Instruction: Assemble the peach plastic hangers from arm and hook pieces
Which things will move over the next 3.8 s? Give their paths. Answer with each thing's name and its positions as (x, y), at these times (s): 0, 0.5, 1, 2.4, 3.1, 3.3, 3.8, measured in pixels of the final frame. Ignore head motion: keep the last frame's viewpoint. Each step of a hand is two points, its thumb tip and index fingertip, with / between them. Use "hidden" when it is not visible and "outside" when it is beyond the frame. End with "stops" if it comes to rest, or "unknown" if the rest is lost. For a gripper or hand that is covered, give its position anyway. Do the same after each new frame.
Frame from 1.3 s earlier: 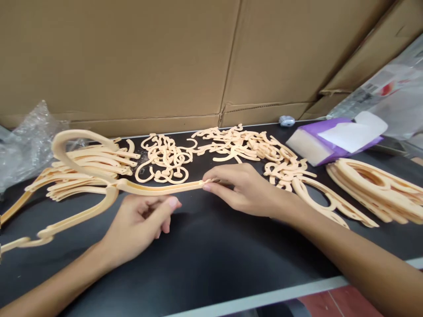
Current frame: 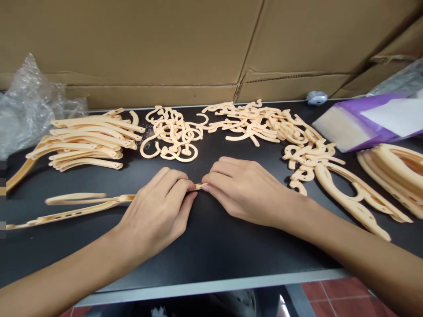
left hand: (191, 192)/(193, 192) (193, 190)/(196, 195) (193, 192)/(196, 197) (193, 194)/(194, 203) stops
right hand: (209, 185)/(210, 191) (208, 182)/(211, 188) (210, 182)/(205, 190) (210, 188)/(203, 193) (211, 189)/(209, 198) (212, 190)/(212, 201) (218, 191)/(222, 202)

